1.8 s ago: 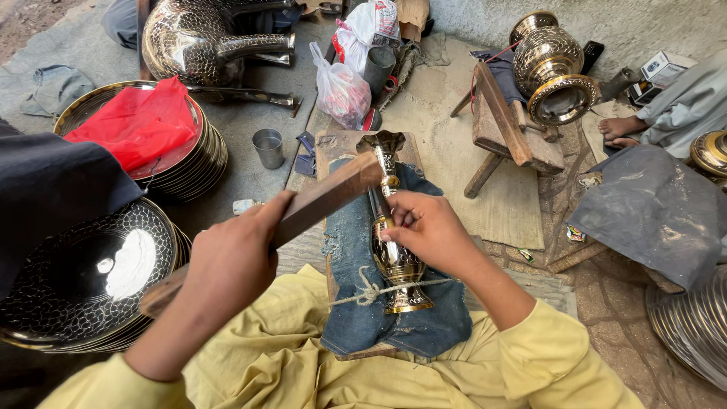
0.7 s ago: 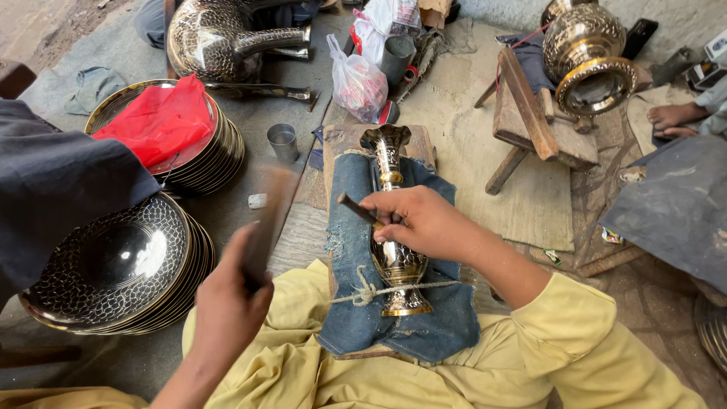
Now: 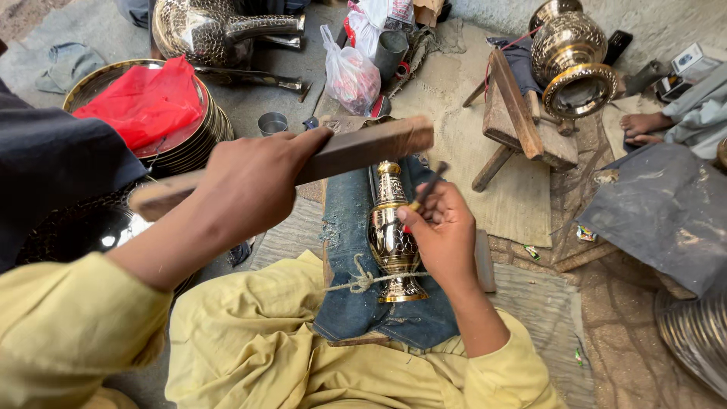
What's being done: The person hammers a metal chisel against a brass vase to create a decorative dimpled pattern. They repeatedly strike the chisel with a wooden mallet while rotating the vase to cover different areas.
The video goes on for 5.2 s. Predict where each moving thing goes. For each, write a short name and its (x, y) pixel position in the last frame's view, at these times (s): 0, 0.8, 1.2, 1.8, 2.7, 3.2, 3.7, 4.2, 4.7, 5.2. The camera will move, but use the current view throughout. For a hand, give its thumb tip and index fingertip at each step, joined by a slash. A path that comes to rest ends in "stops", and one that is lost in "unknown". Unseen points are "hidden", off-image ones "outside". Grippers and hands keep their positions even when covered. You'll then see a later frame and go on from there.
wooden mallet stick: (284, 166) (311, 112) (274, 156) (263, 226) (228, 241) (266, 216) (274, 150) (316, 143) (409, 114) (301, 114)
metal chisel: (426, 191) (435, 193) (409, 189) (364, 203) (358, 210) (368, 197) (402, 190) (430, 197) (441, 197) (418, 185)
left hand: (286, 173)/(319, 142) (373, 137)/(383, 133) (295, 154)/(329, 116) (266, 251)/(256, 194) (265, 256)/(236, 232) (260, 240)/(266, 183) (281, 163)/(318, 123) (315, 150)/(334, 137) (437, 111)/(445, 108) (329, 119)/(354, 113)
right hand: (400, 210)/(416, 190) (404, 208)/(423, 200) (393, 212)/(400, 194) (378, 228)/(364, 201) (376, 232)/(352, 209) (378, 223)/(363, 195) (390, 216)/(394, 190) (403, 210)/(421, 195) (406, 205)/(432, 201) (396, 210)/(409, 195)

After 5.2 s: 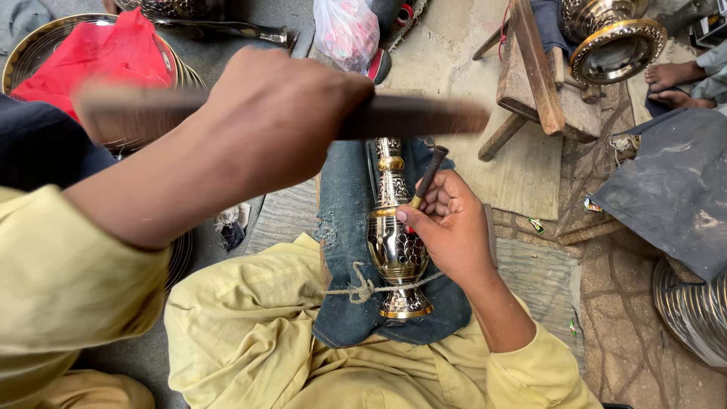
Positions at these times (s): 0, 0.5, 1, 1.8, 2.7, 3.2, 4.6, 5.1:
wooden mallet stick: (284, 114) (266, 178) (256, 284) (289, 137) (331, 111) (332, 80) (275, 154) (334, 86)
metal chisel: (426, 182) (389, 185) (373, 197) (407, 180) (453, 197) (441, 187) (397, 176) (435, 177)
left hand: (320, 119)/(352, 110) (261, 210)/(265, 149) (260, 297)/(269, 239) (283, 168)/(302, 104) (372, 121)/(386, 115) (389, 111)/(408, 105) (266, 181)/(278, 113) (371, 106)/(387, 100)
right hand: (400, 210)/(415, 193) (390, 219)/(384, 195) (389, 229)/(365, 204) (393, 214)/(395, 187) (416, 203)/(440, 200) (408, 206)/(428, 194) (391, 208)/(386, 181) (408, 202)/(419, 181)

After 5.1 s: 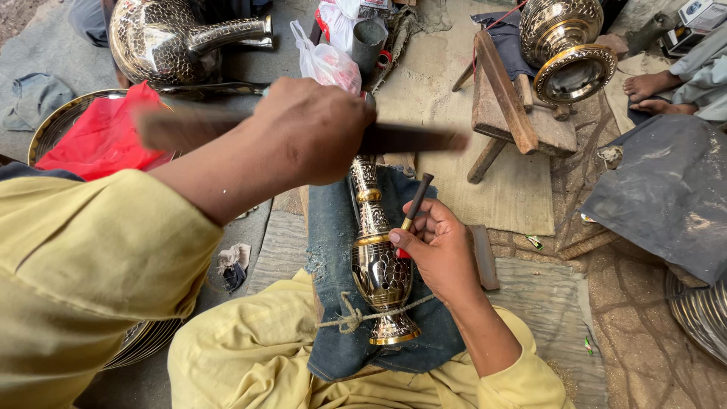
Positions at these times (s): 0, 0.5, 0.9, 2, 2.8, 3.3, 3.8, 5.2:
wooden mallet stick: (301, 134) (283, 130) (376, 99) (233, 222) (330, 110) (382, 92) (438, 114) (259, 180)
metal chisel: (416, 206) (438, 215) (438, 222) (389, 215) (430, 205) (451, 220) (450, 222) (406, 205)
left hand: (337, 148)/(354, 140) (347, 165)/(344, 163) (432, 150)/(437, 145) (251, 257)/(228, 207) (373, 146)/(378, 143) (426, 147)/(423, 134) (478, 167)/(484, 159) (290, 177)/(308, 157)
right hand: (392, 232)/(402, 211) (405, 230)/(424, 220) (404, 233)/(425, 226) (392, 245)/(376, 221) (406, 228)/(415, 211) (417, 228)/(435, 224) (416, 229)/(435, 226) (399, 235)/(396, 212)

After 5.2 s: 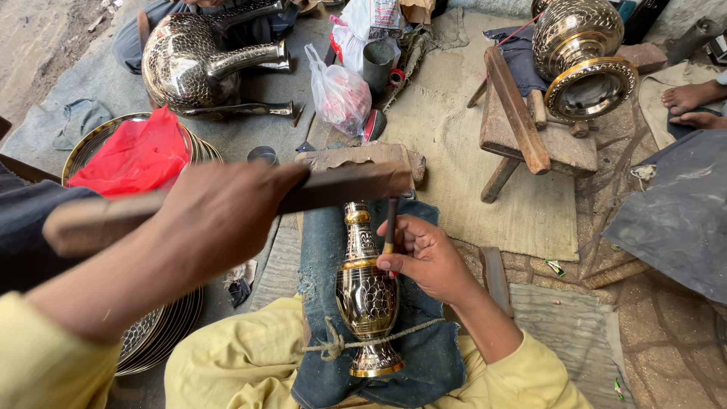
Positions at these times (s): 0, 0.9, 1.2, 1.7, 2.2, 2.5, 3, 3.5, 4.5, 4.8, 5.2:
wooden mallet stick: (233, 204) (419, 158) (354, 208) (315, 290) (264, 311) (284, 344) (232, 330) (262, 337) (223, 332) (231, 313) (211, 255)
metal chisel: (390, 229) (439, 243) (443, 224) (396, 211) (325, 246) (312, 257) (308, 265) (320, 289) (314, 277) (313, 253) (339, 226)
left hand: (262, 202)/(285, 182) (459, 194)/(462, 176) (348, 239)/(358, 200) (338, 299)/(329, 263) (268, 354)/(243, 299) (273, 377)/(276, 307) (260, 354)/(228, 301) (264, 357)/(228, 330) (247, 343)/(214, 318) (237, 329)/(212, 279) (225, 284)/(227, 218)
right hand: (381, 261)/(381, 236) (405, 251)/(423, 241) (417, 227)/(434, 220) (371, 233)/(383, 214) (340, 277)/(322, 249) (335, 282)/(306, 257) (337, 286)/(305, 265) (346, 291)/(320, 288) (341, 286)/(311, 277) (337, 277)/(311, 255) (347, 258)/(339, 234)

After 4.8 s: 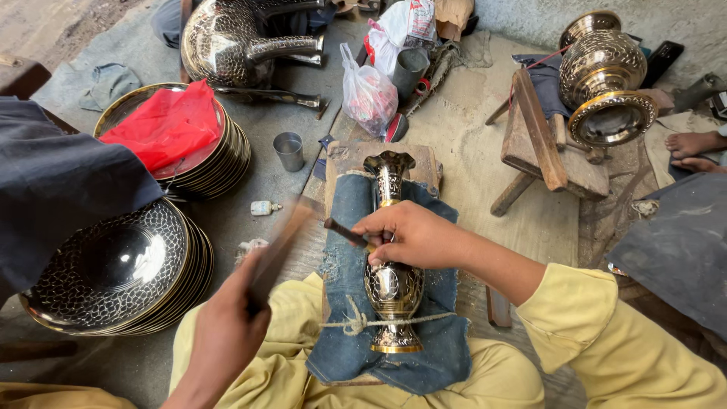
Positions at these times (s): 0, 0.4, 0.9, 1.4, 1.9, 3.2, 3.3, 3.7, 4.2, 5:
wooden mallet stick: (259, 284) (256, 222) (276, 145) (260, 287) (249, 269) (245, 291) (236, 280) (263, 223) (254, 190) (336, 194)
metal chisel: (351, 236) (379, 214) (421, 220) (388, 224) (369, 231) (366, 236) (365, 241) (380, 220) (407, 219) (440, 229)
left hand: (262, 300)/(247, 247) (265, 252)/(276, 188) (325, 160)/(355, 151) (268, 290)/(299, 245) (251, 282)/(259, 226) (271, 308)/(243, 271) (265, 298)/(230, 259) (266, 256)/(264, 189) (289, 185)/(313, 175) (309, 213)/(347, 175)
right hand: (371, 263)/(349, 238) (382, 246)/(376, 223) (396, 241)/(413, 230) (385, 256)/(380, 219) (380, 265)/(369, 235) (382, 263)/(362, 244) (381, 266)/(361, 244) (384, 250)/(380, 222) (389, 248)/(395, 226) (410, 249)/(425, 231)

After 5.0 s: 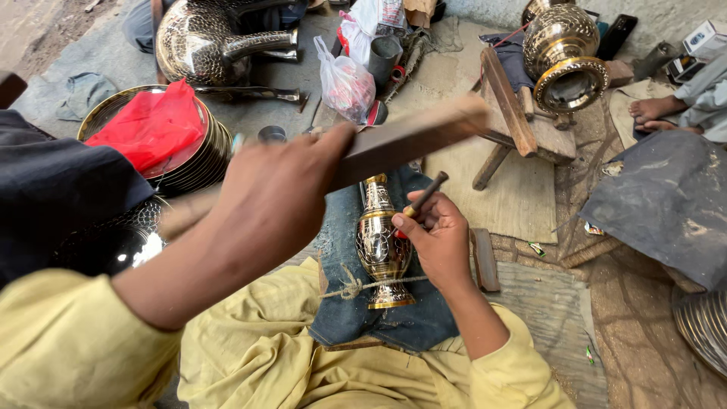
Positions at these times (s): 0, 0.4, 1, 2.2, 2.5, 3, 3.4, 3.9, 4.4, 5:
wooden mallet stick: (324, 165) (246, 278) (266, 261) (257, 267) (272, 206) (310, 156) (359, 158) (228, 235) (267, 238) (287, 295)
metal chisel: (423, 198) (368, 204) (364, 219) (366, 220) (379, 206) (423, 201) (435, 216) (389, 207) (376, 212) (370, 248)
left hand: (301, 184)/(332, 146) (248, 278)/(275, 237) (281, 279)/(260, 221) (251, 278)/(254, 235) (275, 227)/(276, 160) (362, 154)/(369, 146) (399, 153)/(400, 151) (260, 228)/(286, 197) (272, 250)/(280, 187) (279, 307)/(265, 268)
right hand: (397, 219)/(409, 201) (370, 233)/(360, 205) (378, 242)/(365, 223) (377, 241)/(361, 222) (381, 230)/(377, 210) (400, 222)/(412, 205) (404, 226)/(424, 223) (384, 235)/(383, 208) (379, 238)/(374, 214) (384, 253)/(365, 246)

